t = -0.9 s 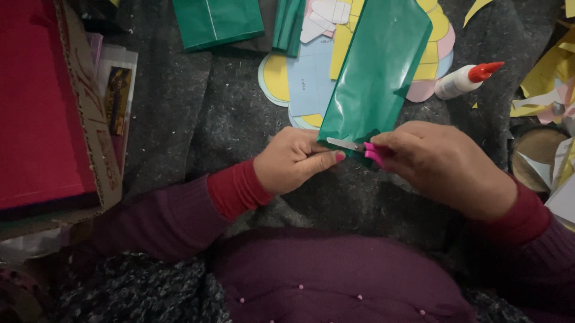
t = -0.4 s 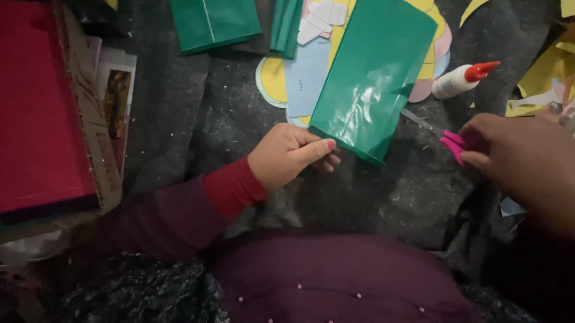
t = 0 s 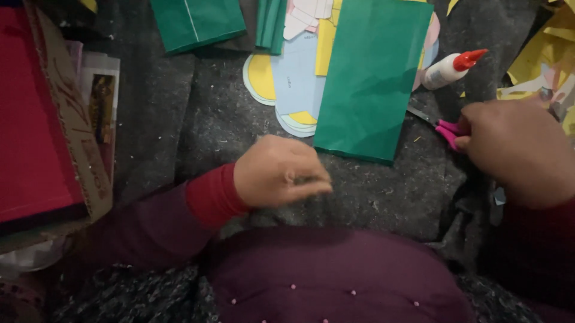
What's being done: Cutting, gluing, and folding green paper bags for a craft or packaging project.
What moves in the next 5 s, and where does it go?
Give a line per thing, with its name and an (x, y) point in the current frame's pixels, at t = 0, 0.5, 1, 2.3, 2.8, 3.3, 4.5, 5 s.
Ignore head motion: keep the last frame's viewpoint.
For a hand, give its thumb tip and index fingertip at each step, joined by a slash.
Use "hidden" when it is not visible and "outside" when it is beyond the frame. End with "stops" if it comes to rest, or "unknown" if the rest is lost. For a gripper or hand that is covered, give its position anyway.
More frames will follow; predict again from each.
green paper bag: (373, 79) (378, 72) (381, 67) (380, 63) (382, 60) (376, 62) (363, 68) (363, 71)
pink-handled scissors: (438, 127) (452, 124) stops
left hand: (326, 188)/(322, 184) (339, 202)/(362, 172) (336, 201)/(355, 158) (342, 197)/(357, 146) (342, 199)/(356, 144) (335, 185)/(330, 136) (334, 184)/(337, 140) (327, 185)/(317, 137)
right hand: (463, 143)/(477, 132) (385, 193)/(366, 165) (360, 202)/(357, 158) (361, 194)/(374, 154) (358, 199)/(364, 152) (356, 198)/(380, 149) (365, 183)/(369, 147) (368, 183)/(388, 146)

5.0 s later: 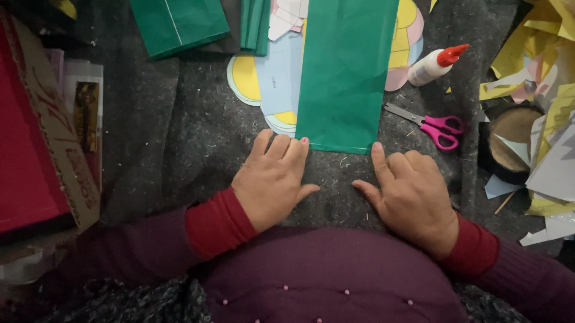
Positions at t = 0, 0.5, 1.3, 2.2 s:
green paper bag: (346, 71) (350, 69) (334, 70) (372, 73)
left hand: (315, 186)/(303, 137) (301, 161)/(305, 139) (298, 155)/(286, 153) (305, 167)/(310, 126)
right hand: (356, 182)/(374, 145) (360, 177)/(377, 143) (367, 145)/(379, 131) (391, 169)/(409, 154)

